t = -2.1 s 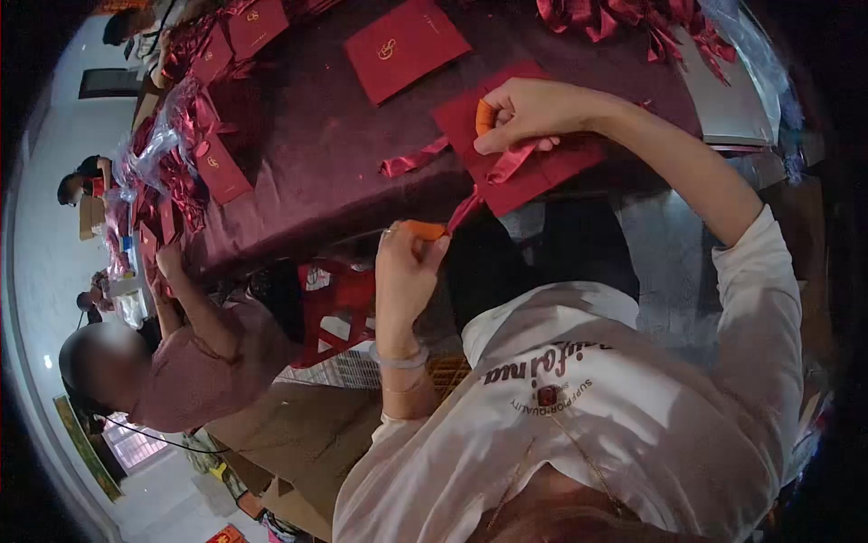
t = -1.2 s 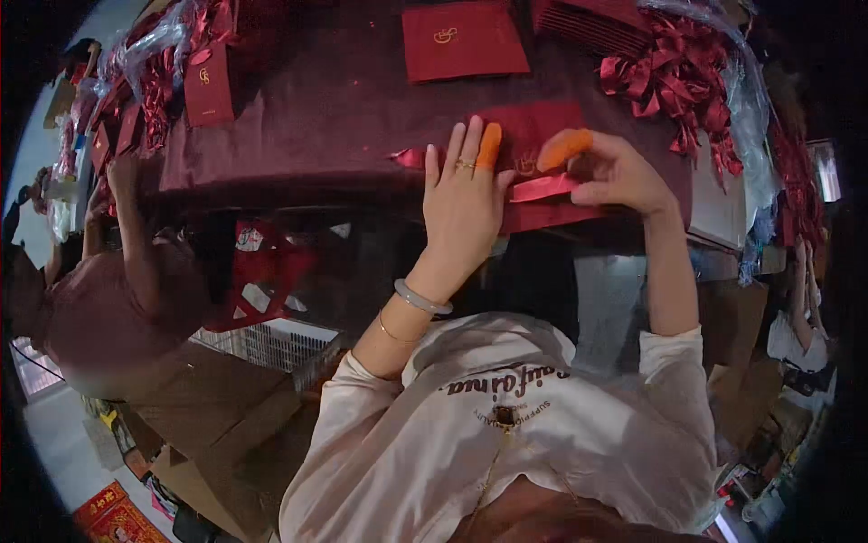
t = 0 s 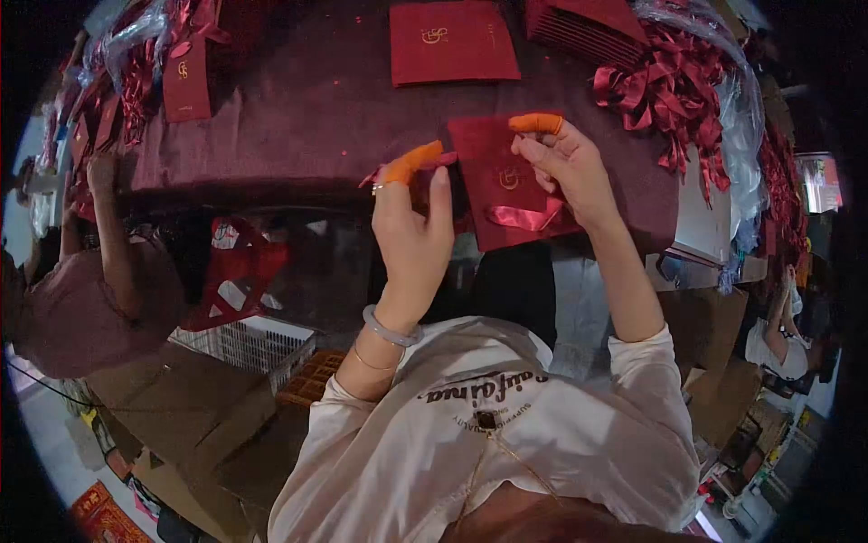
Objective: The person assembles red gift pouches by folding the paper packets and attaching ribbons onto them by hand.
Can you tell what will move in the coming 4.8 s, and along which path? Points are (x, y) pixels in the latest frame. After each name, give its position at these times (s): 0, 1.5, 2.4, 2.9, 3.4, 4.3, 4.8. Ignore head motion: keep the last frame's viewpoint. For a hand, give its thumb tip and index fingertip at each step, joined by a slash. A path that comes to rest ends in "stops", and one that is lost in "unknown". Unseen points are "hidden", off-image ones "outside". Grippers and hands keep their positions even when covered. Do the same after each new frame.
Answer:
red paper gift bag with gold logo: (515, 181) (524, 178) (536, 199) (529, 200) stops
red satin ribbon: (529, 217) (512, 233) (547, 223) (546, 219) (526, 208) (485, 206) (481, 207)
left hand: (440, 174)/(428, 156) (482, 198)/(467, 163) (477, 202)/(469, 165) (462, 176)/(458, 163) (439, 205)/(429, 192) (459, 260)/(448, 245) (454, 269)/(428, 239)
right hand: (526, 140)/(513, 128) (503, 167)/(503, 154) (513, 148)/(495, 141) (511, 169)/(491, 127) (517, 173)/(495, 126) (514, 166)/(494, 146) (515, 165)/(494, 144)

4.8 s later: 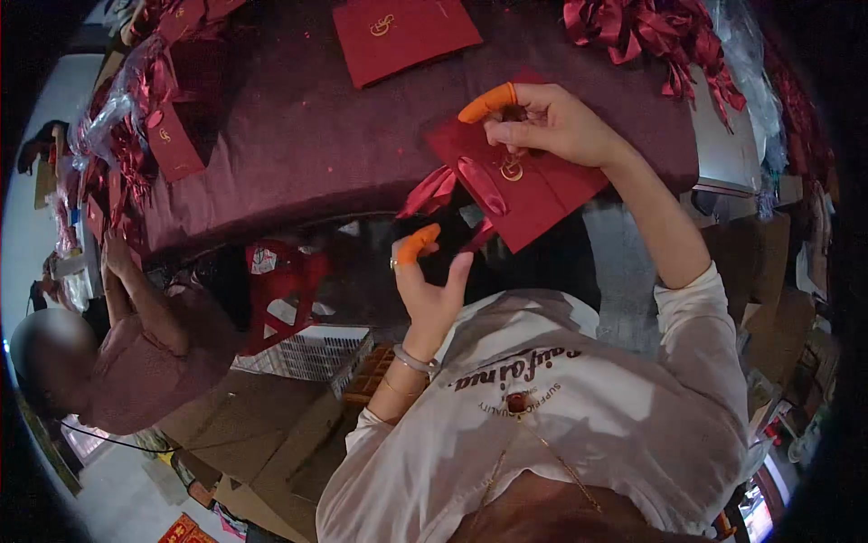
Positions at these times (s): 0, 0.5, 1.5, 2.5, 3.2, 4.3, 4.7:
red paper gift bag with gold logo: (521, 166) (527, 167) outside outside stops
red paper gift bag with gold logo: (404, 33) (404, 33) (411, 19) (478, 107) (472, 104) stops
red satin ribbon: (480, 185) (419, 154) hidden hidden hidden hidden hidden
red satin ribbon: hidden hidden hidden (623, 46) (597, 105) (543, 69) (544, 75)
left hand: (468, 255)/(434, 230) (479, 202)/(493, 168) (395, 60)/(347, 44) (435, 161)/(408, 135) (440, 170)/(406, 133) (452, 180)/(416, 135) (456, 182)/(416, 137)
right hand: (494, 138)/(469, 120) (588, 203)/(565, 155) outside (621, 80)/(622, 63) (606, 131)/(602, 98) (470, 153)/(459, 137) (476, 166)/(466, 148)

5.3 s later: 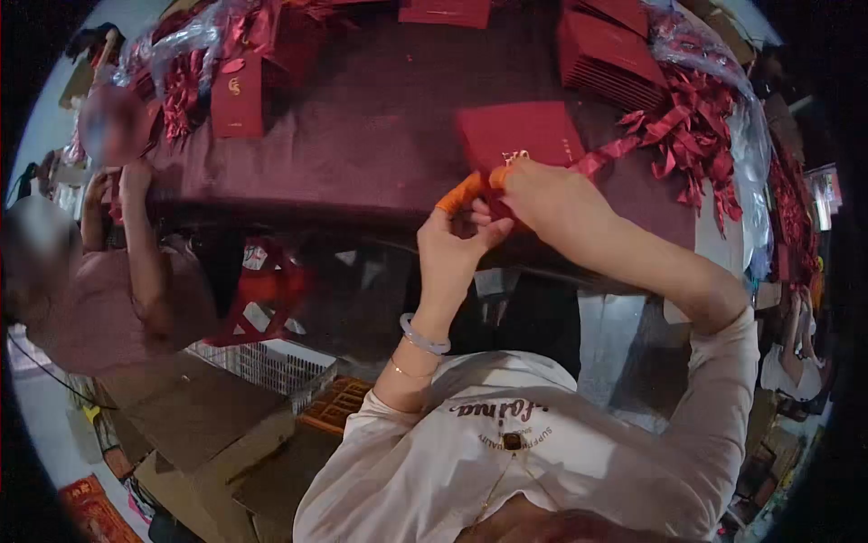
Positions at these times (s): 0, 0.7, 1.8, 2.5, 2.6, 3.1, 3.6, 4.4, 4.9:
red paper gift bag with gold logo: (523, 157) (537, 165) (523, 187) (509, 169) (521, 171) (538, 173) (535, 171) (541, 167) (554, 191)
red satin ribbon: (597, 159) (618, 166) (611, 182) (602, 181) (601, 181) (595, 181) (509, 198) (564, 191) (562, 216)
left hand: (507, 228)/(484, 182) (492, 213)/(486, 183) (483, 191)/(484, 168) (477, 179)/(478, 148) (483, 184)/(489, 156) (474, 175)/(474, 142) (409, 219)/(401, 192) (510, 167)/(474, 149) (511, 190)/(494, 171)
right hand: (512, 204)/(504, 184) (519, 203)/(514, 191) (522, 205)/(527, 182) (500, 183)/(510, 160) (497, 185)/(507, 162) (512, 188)/(513, 161) (521, 192)/(516, 177) (636, 193)/(640, 182) (668, 172)/(660, 162)

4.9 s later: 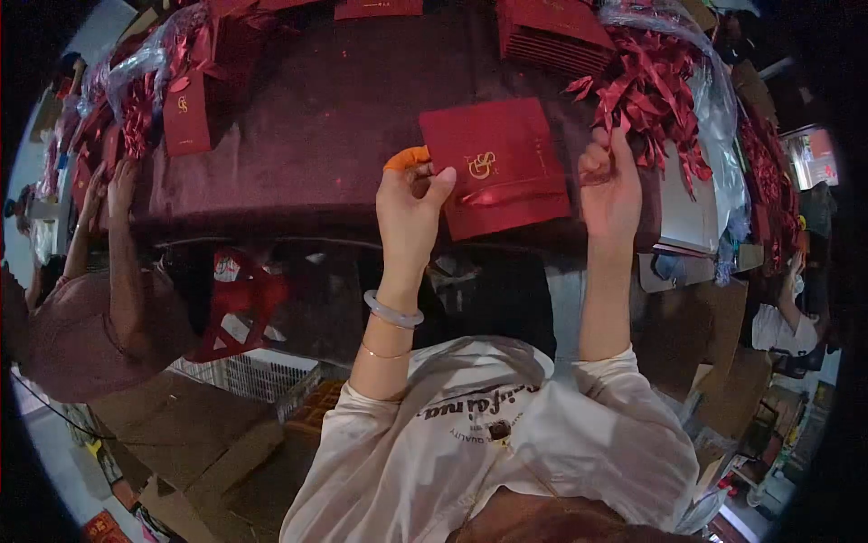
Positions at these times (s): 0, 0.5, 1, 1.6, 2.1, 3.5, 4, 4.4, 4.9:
red paper gift bag with gold logo: (495, 167) (494, 177) (492, 182) (492, 180) (494, 180) (490, 200) (492, 198) (491, 197) (491, 208)
red satin ribbon: (509, 193) (486, 202) (480, 211) (482, 208) (482, 205) (473, 194) (431, 190) (445, 189) (442, 217)
left hand: (449, 172)/(431, 154) (449, 168)/(436, 153) (449, 175)/(433, 154) (444, 178)/(428, 154) (446, 176)/(428, 154) (376, 192)/(362, 183) (325, 209)/(316, 210) (433, 253)/(416, 224) (433, 291)/(444, 282)
right hand: (620, 135)/(610, 125) (471, 137)/(468, 126) (469, 156)/(467, 145) (452, 142)/(453, 135) (453, 148)/(458, 133) (465, 157)/(451, 144) (465, 146)/(451, 143) (465, 149)/(451, 144) (460, 153)/(450, 149)

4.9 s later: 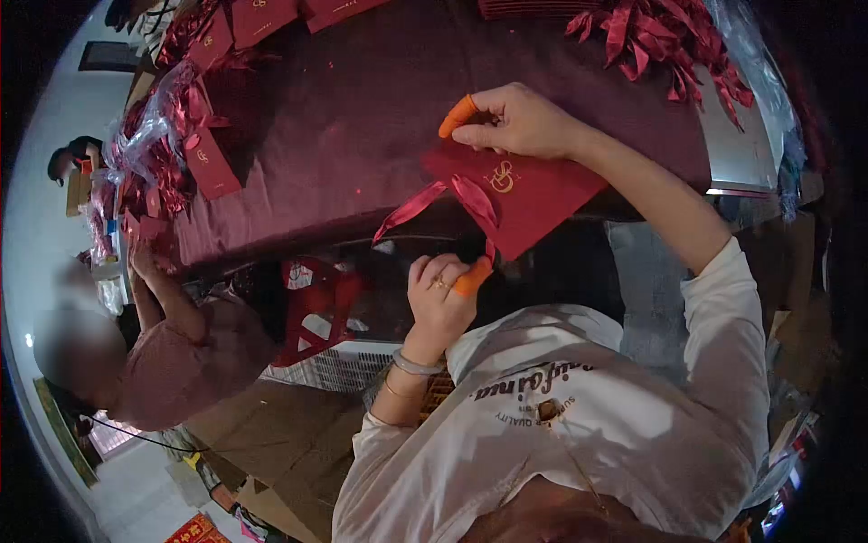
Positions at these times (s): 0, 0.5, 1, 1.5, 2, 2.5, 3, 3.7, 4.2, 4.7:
red paper gift bag with gold logo: (517, 181) (511, 174) (511, 175) (511, 176) (511, 180) (467, 121) (459, 123) stops
red satin ribbon: (472, 198) (470, 192) (473, 193) (483, 200) (477, 204) (389, 133) (392, 162) (392, 162) (392, 162) (362, 159)
red satin ribbon: hidden hidden hidden hidden hidden (649, 56) (599, 136) (585, 97) (533, 69) (534, 68)
left hand: (472, 278)/(478, 268) (483, 258)/(480, 249) (488, 258)/(482, 247) (486, 272)/(476, 268) (500, 255)/(492, 240) (412, 122)/(352, 104) (535, 228)/(531, 209) (412, 137)/(384, 103) (387, 186)/(370, 176) (394, 176)/(371, 169)
right hand: (459, 136)/(453, 133) (478, 202)/(483, 170) (469, 196)/(479, 170) (476, 195)/(483, 170) (477, 171)/(460, 158) (628, 92)/(630, 74) (566, 243)/(560, 217) (456, 104)/(440, 87) (438, 132)/(431, 119) (437, 133)/(432, 122)

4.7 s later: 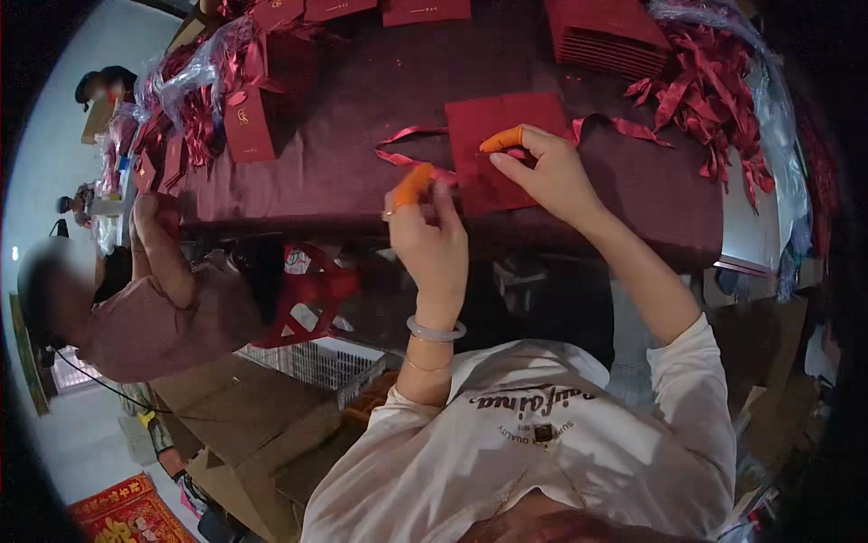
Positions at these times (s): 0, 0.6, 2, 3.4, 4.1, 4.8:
red satin ribbon: (597, 122) (597, 122) (592, 134) (600, 147) (604, 145) (595, 151)
left hand: (446, 187)/(425, 175) (478, 197)/(452, 169) (476, 205)/(459, 183) (465, 214)/(461, 190) (449, 200)/(444, 189) (454, 202)/(442, 189)
right hand: (496, 158)/(492, 146) (500, 166)/(493, 151) (497, 187)/(488, 172) (487, 184)/(482, 171) (493, 193)/(481, 168) (488, 190)/(485, 177)

